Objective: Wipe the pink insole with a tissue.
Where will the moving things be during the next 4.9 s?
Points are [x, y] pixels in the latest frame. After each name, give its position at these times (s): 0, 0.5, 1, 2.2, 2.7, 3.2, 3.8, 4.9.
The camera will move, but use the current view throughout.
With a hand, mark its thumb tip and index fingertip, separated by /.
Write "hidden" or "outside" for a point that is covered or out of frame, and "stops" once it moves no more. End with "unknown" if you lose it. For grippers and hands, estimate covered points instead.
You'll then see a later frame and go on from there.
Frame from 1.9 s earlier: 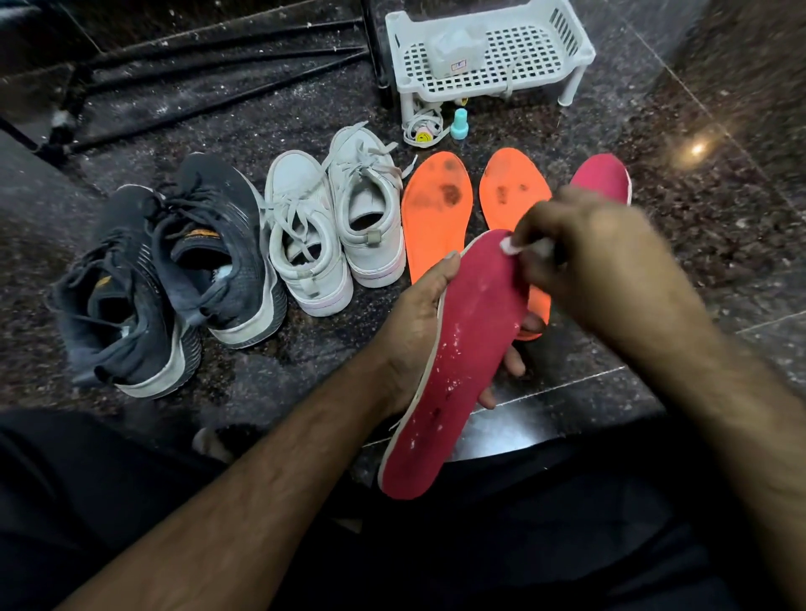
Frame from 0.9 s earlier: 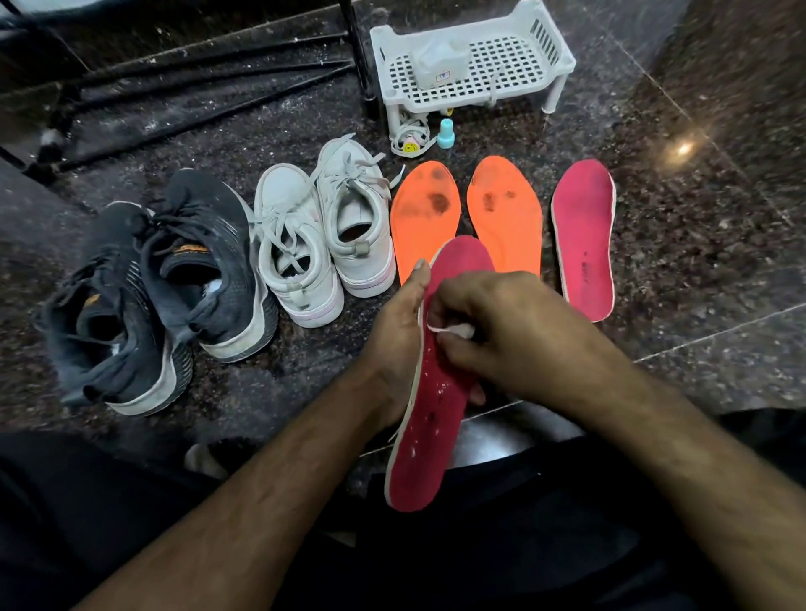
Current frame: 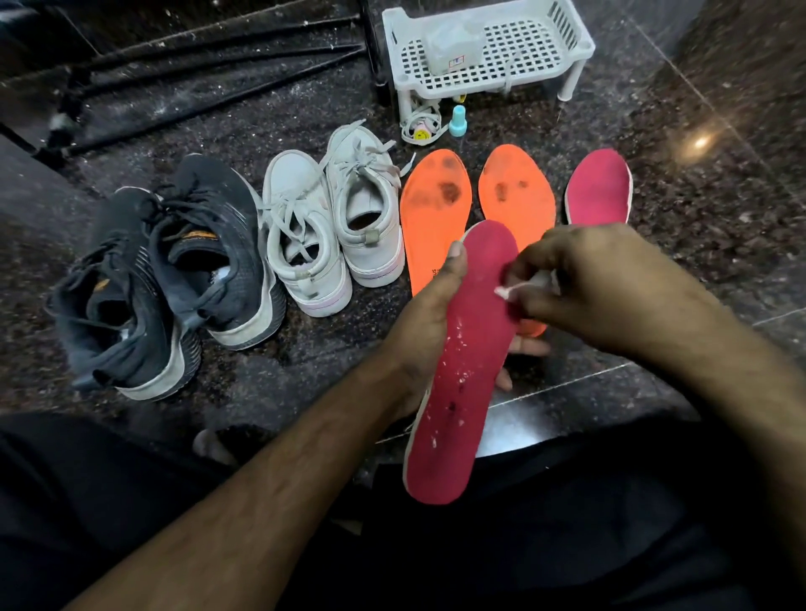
pink insole: [466, 359] [470, 360] [469, 367] [466, 365] [469, 348] [463, 353] [468, 363] [459, 324]
white tissue: [519, 289] [517, 245] [499, 277] [482, 301] [503, 249] [470, 306] [460, 289] [517, 251]
left hand: [463, 245]/[538, 294] [459, 250]/[539, 297] [454, 251]/[538, 297] [455, 247]/[536, 293] [446, 247]/[526, 295] [445, 245]/[525, 298] [454, 245]/[538, 288] [447, 253]/[507, 262]
right hand: [511, 299]/[509, 291] [510, 252]/[513, 246] [480, 286]/[478, 280] [474, 300]/[477, 292] [498, 229]/[502, 233] [466, 278]/[466, 282] [458, 258]/[455, 263] [508, 221]/[510, 223]

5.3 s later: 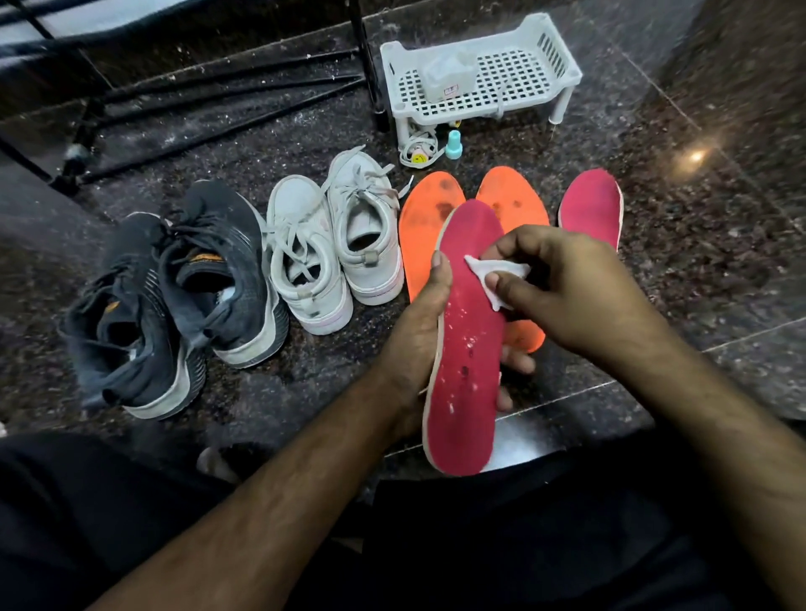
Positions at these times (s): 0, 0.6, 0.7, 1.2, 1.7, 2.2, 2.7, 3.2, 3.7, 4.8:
pink insole: [469, 334] [457, 327] [465, 340] [467, 337] [485, 343] [474, 325] [466, 320] [462, 321] [468, 333] [472, 281]
white tissue: [494, 276] [450, 345] [460, 306] [474, 293] [487, 290] [486, 283] [485, 288] [486, 298] [482, 290] [468, 327]
left hand: [442, 257]/[535, 293] [434, 257]/[512, 305] [436, 264]/[523, 306] [436, 265]/[524, 301] [460, 272]/[526, 300] [455, 269]/[525, 291] [454, 269]/[519, 292] [454, 267]/[523, 296] [457, 269]/[523, 295] [459, 271]/[512, 294]
right hand: [487, 279]/[482, 262] [439, 334]/[431, 327] [456, 299]/[449, 293] [477, 300]/[468, 289] [485, 287]/[477, 283] [489, 290]/[479, 279] [488, 299]/[475, 287] [484, 311]/[472, 300] [473, 296]/[466, 287] [478, 329]/[457, 320]

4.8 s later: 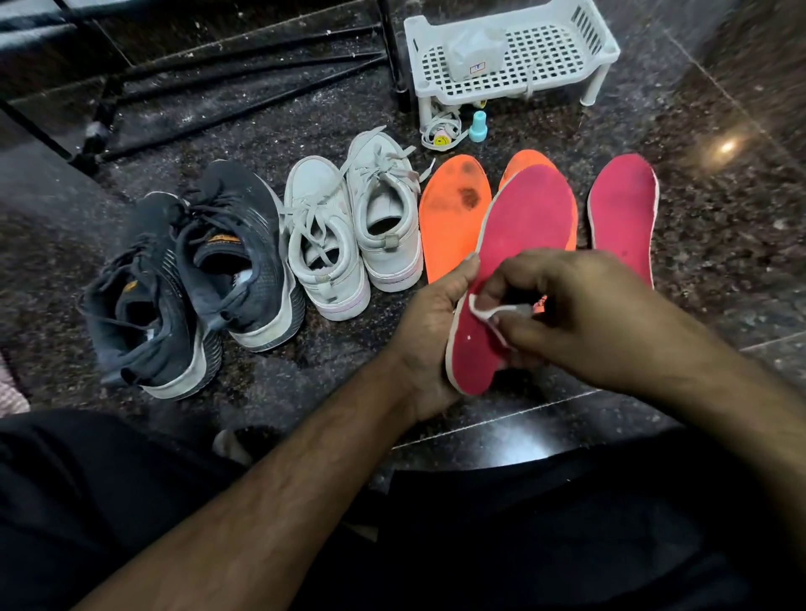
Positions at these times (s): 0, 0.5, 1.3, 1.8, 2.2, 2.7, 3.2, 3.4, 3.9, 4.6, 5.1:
pink insole: [500, 268] [503, 273] [517, 255] [503, 265] [515, 254] [518, 242] [519, 271] [521, 254] [519, 269] [512, 276] [505, 271]
white tissue: [494, 316] [503, 301] [506, 311] [498, 317] [486, 330] [502, 302] [540, 252] [481, 348] [486, 361] [530, 259] [519, 275]
left hand: [485, 258]/[543, 283] [486, 256]/[550, 280] [495, 262]/[557, 287] [484, 252]/[548, 283] [490, 254]/[552, 279] [490, 255]/[555, 275] [495, 256]/[560, 261] [488, 259]/[543, 282] [497, 264]/[544, 285] [492, 254]/[539, 273] [498, 260]/[547, 273]
right hand: [504, 318]/[482, 309] [516, 309]/[499, 300] [504, 308]/[499, 302] [498, 314]/[492, 311] [484, 333]/[477, 330] [503, 302]/[499, 291] [548, 253]/[537, 239] [480, 345]/[470, 337] [481, 364]/[471, 359] [534, 261]/[528, 253] [527, 282]/[519, 269]

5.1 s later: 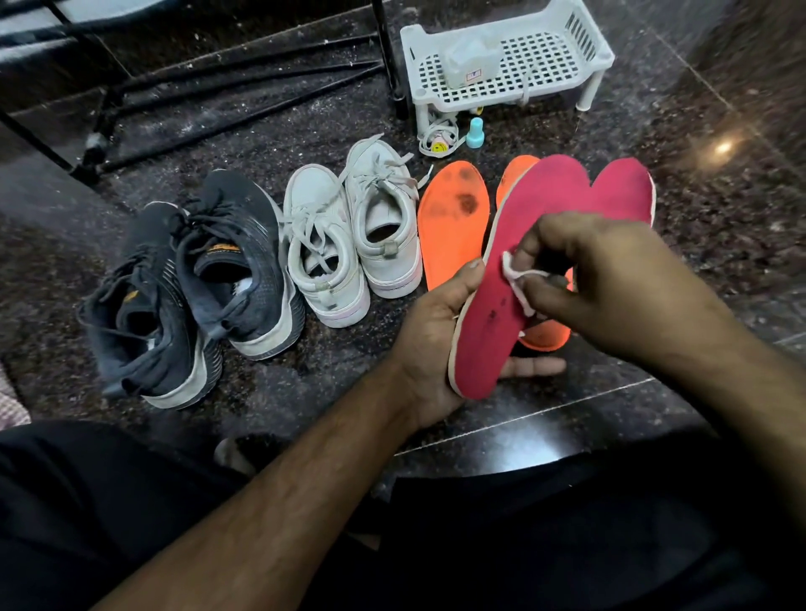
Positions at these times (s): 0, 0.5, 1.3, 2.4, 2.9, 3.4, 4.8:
pink insole: [504, 277] [504, 296] [497, 367] [491, 388] [483, 388] [472, 351] [677, 247]
white tissue: [518, 281] [528, 274] [523, 286] [531, 273] [509, 342] [522, 281] hidden
left hand: [497, 267]/[546, 279] [492, 268]/[546, 287] [488, 260]/[565, 302] [499, 261]/[546, 268] [481, 255]/[554, 302] [437, 246]/[474, 270] [663, 299]/[635, 250]
right hand: [526, 288]/[518, 275] [539, 287]/[528, 273] [528, 291]/[519, 284] [534, 286]/[523, 277] [508, 353]/[496, 348] [519, 290]/[509, 277] [711, 239]/[730, 267]

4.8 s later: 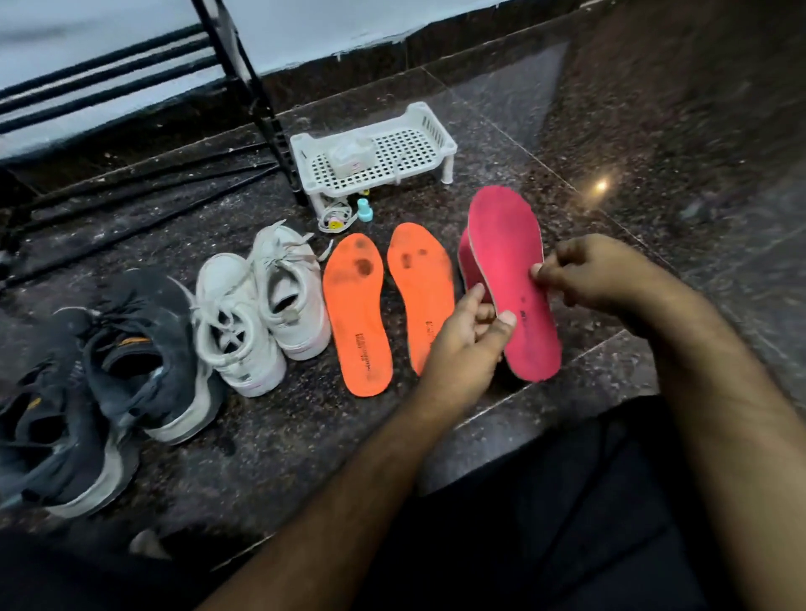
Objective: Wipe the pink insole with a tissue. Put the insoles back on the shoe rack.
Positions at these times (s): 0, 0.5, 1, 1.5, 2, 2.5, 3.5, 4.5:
pink insole: [514, 280] [560, 261] [563, 276] [552, 283] stops
white tissue: hidden hidden hidden [496, 256] [378, 319] [362, 306] [356, 300] [350, 303]
left hand: [504, 321]/[483, 287] [578, 316]/[543, 267] [553, 284]/[537, 274] [470, 290]/[454, 258] [367, 322]/[372, 313] [360, 310]/[359, 313] [349, 296]/[350, 303] [345, 293]/[353, 298]
right hand: [529, 271]/[548, 289] [580, 269]/[590, 272] [581, 237]/[574, 234] [473, 271]/[469, 254] [367, 328]/[361, 290] [354, 333]/[353, 285] [364, 315]/[374, 295] [368, 301]/[363, 291]

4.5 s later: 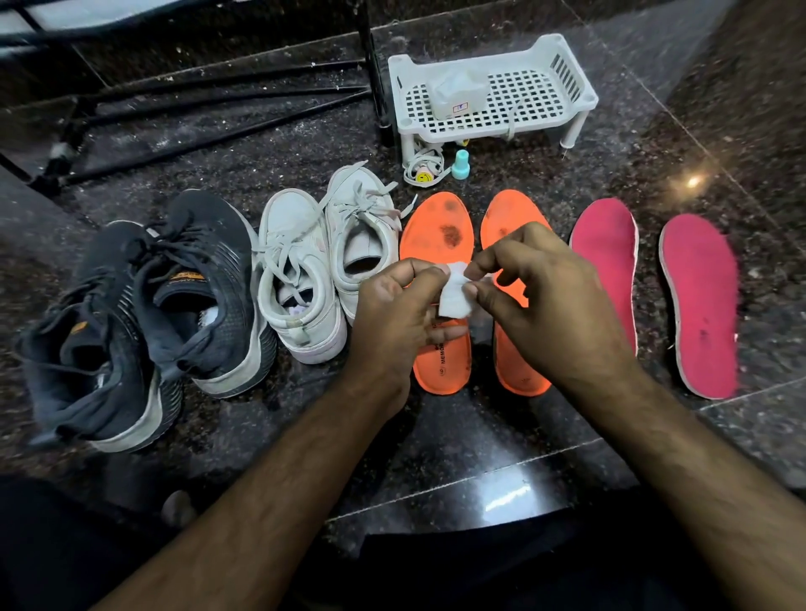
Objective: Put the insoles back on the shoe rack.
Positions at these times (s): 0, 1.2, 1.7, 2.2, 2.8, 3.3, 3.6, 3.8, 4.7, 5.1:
white tissue: [455, 290] [465, 274] [461, 268] [446, 213] [456, 69] [457, 78] [457, 70] stops
orange insole: [438, 252] [438, 252] [438, 252] [438, 252] [438, 252] [438, 252] [438, 252] [438, 252] [448, 347] [460, 348]
orange insole: [510, 224] [510, 224] [510, 224] [510, 224] [510, 224] [510, 224] [510, 224] [510, 224] [520, 326] [522, 323]
left hand: [441, 271]/[451, 280] [456, 276]/[464, 274] [448, 269]/[448, 264] [438, 203]/[434, 191] [440, 70]/[444, 67] [438, 74]/[441, 81] [445, 111]/[446, 107] [458, 198]/[463, 193] [442, 386]/[412, 365] [445, 376]/[434, 366]
right hand: [470, 289]/[468, 275] [470, 281]/[481, 252] [465, 277]/[472, 281] [456, 216]/[457, 205] [472, 69]/[472, 57] [479, 64]/[464, 65] [480, 107]/[477, 103] [505, 218]/[499, 198] [549, 379]/[564, 343] [531, 379]/[550, 321]

